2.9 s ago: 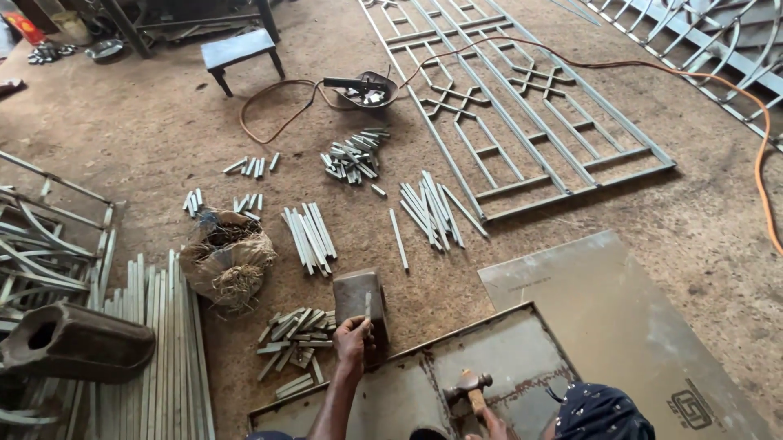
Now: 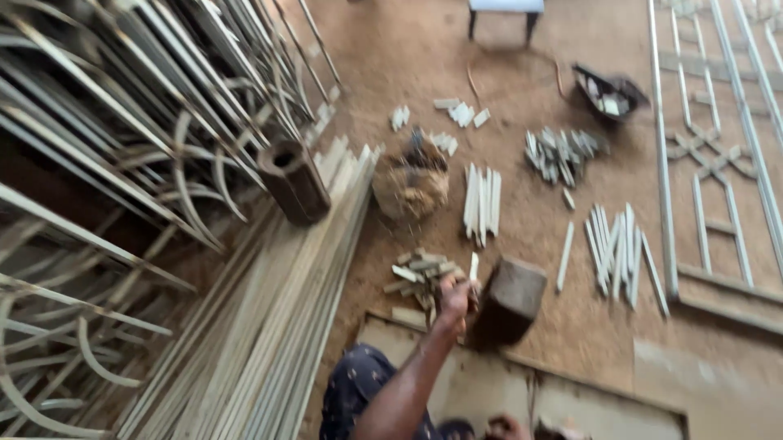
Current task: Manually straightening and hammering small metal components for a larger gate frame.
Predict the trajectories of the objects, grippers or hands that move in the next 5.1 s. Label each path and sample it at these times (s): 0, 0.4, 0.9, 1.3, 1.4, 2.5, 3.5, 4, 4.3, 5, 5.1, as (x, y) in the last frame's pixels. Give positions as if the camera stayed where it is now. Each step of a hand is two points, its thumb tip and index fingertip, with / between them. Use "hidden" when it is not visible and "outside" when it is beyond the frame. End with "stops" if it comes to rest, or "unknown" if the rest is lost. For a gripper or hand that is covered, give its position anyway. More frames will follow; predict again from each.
ball-peen hammer with wooden handle: hidden (581, 431) hidden hidden hidden hidden hidden hidden hidden (548, 412) (547, 410)
short square metal bar: (473, 269) (472, 286) (455, 293) (456, 297) (457, 296) (458, 262) (459, 281) (460, 284) (457, 283) (447, 283) (446, 283)
left hand: (474, 280)/(471, 283) (470, 295)/(471, 293) (453, 297)/(455, 298) (452, 304)/(456, 304) (453, 303)/(457, 303) (455, 273)/(455, 271) (456, 293)/(456, 289) (456, 297)/(456, 293) (455, 295)/(455, 291) (439, 293)/(442, 291) (439, 293)/(441, 291)
right hand: (485, 425)/(486, 418) (513, 345)/(518, 340) (505, 274)/(517, 266) (505, 273)/(515, 264) (504, 274)/(514, 265) (511, 290)/(522, 278) unknown

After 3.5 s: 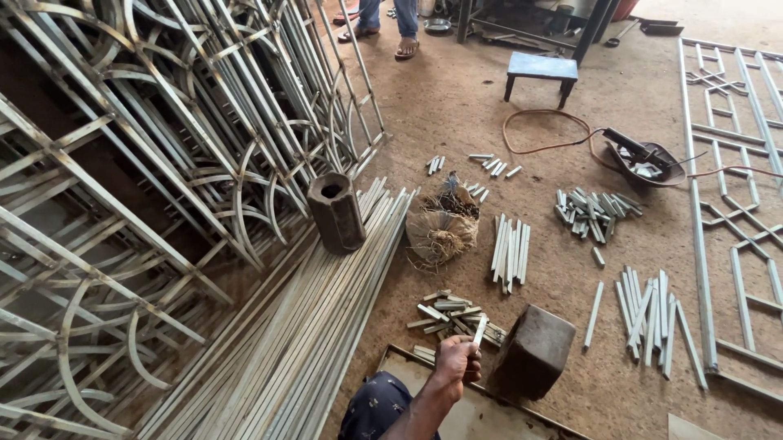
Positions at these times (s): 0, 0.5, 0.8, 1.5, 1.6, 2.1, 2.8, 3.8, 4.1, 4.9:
short square metal bar: (480, 332) (480, 335) (477, 334) (467, 332) (467, 332) (466, 338) (465, 336) (462, 327) (461, 324) (474, 325)
left hand: (475, 344)/(476, 340) (475, 349)/(475, 344) (474, 346)/(474, 342) (458, 342)/(460, 340) (457, 342)/(459, 340) (455, 347)/(457, 345) (456, 345)/(457, 343) (454, 336)/(456, 334) (454, 333)/(456, 331) (462, 333)/(467, 331)

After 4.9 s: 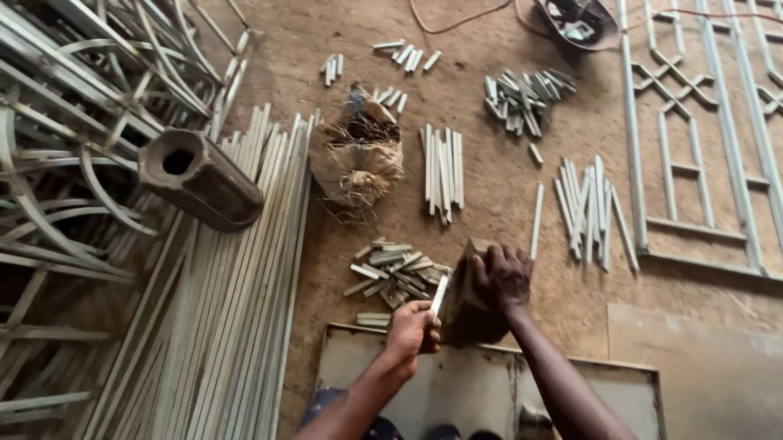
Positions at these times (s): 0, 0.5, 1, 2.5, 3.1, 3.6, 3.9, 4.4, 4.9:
ball-peen hammer with wooden handle: (548, 428) (548, 428) (548, 428) (547, 413) (545, 418) (537, 426) (535, 415) (532, 413) (539, 419)
short square metal bar: (438, 297) (418, 216) hidden (452, 29) stops
short square metal bar: hidden hidden hidden hidden (419, 247) (463, 311) (487, 298) (488, 269) (479, 257)
left hand: (426, 305)/(430, 299) (413, 217)/(419, 221) (400, 254)/(398, 245) (364, 262)/(365, 256) (434, 242)/(422, 236) (465, 287)/(461, 278) (495, 289)/(483, 272) (504, 278)/(489, 262) (490, 258)/(484, 254)
right hand: (472, 256)/(486, 250) (470, 253)/(486, 244) (471, 248)/(486, 241) (535, 419)/(563, 406) (527, 412)/(551, 400) (530, 414)/(544, 407) outside outside outside

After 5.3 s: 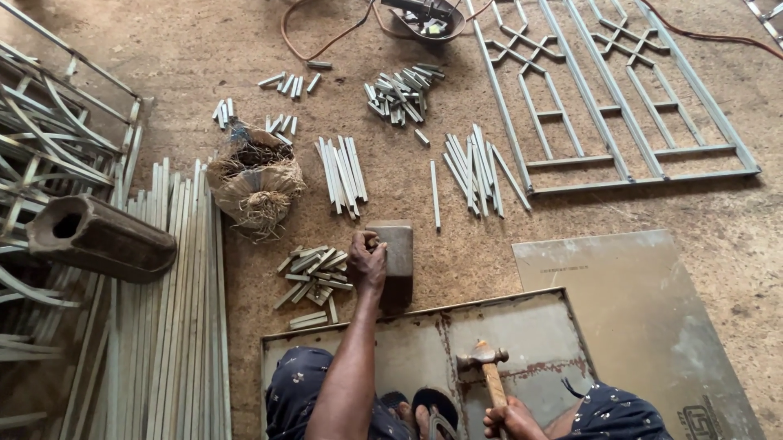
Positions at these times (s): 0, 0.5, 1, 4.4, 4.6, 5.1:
ball-peen hammer with wooden handle: (491, 374) (490, 374) (490, 372) (492, 362) stops
short square metal bar: (372, 243) (372, 248) (373, 247) (390, 240) (390, 238) (401, 233)
left hand: (382, 244)/(375, 240) (385, 246)/(377, 245) (385, 247)/(378, 246) (385, 253)/(381, 249) (386, 253)/(380, 253) (398, 246)/(394, 250)
right hand: (489, 410)/(493, 404) (487, 408)/(493, 402) (487, 407)/(492, 401) (442, 400)/(444, 370) (480, 368)/(484, 346) (494, 390)/(500, 384)

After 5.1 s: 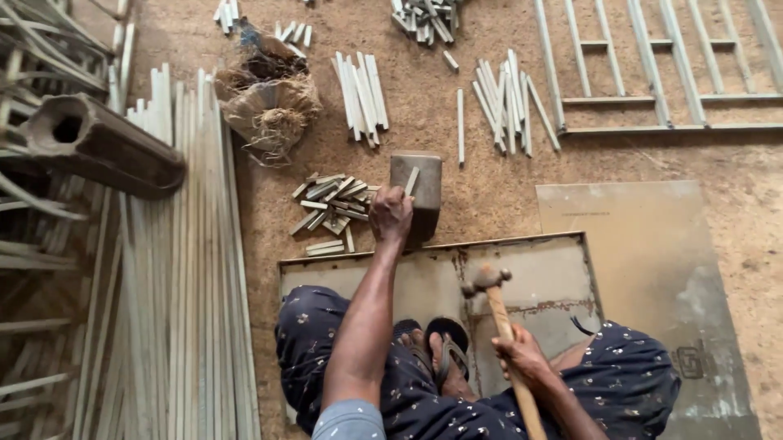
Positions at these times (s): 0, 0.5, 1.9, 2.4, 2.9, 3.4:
ball-peen hammer with wooden handle: (499, 314) (506, 171) (471, 147) (500, 276) (516, 309) (525, 166)
left hand: (407, 196)/(402, 199) (407, 211)/(401, 213) (400, 209)/(400, 207) (399, 204)/(396, 198) (418, 179)/(413, 179) (408, 201)/(404, 203)
right hand: (493, 342)/(498, 336) (483, 245)/(499, 224) (465, 211)/(477, 201) (493, 305)/(497, 294) (514, 358)/(519, 343) (498, 233)/(513, 224)

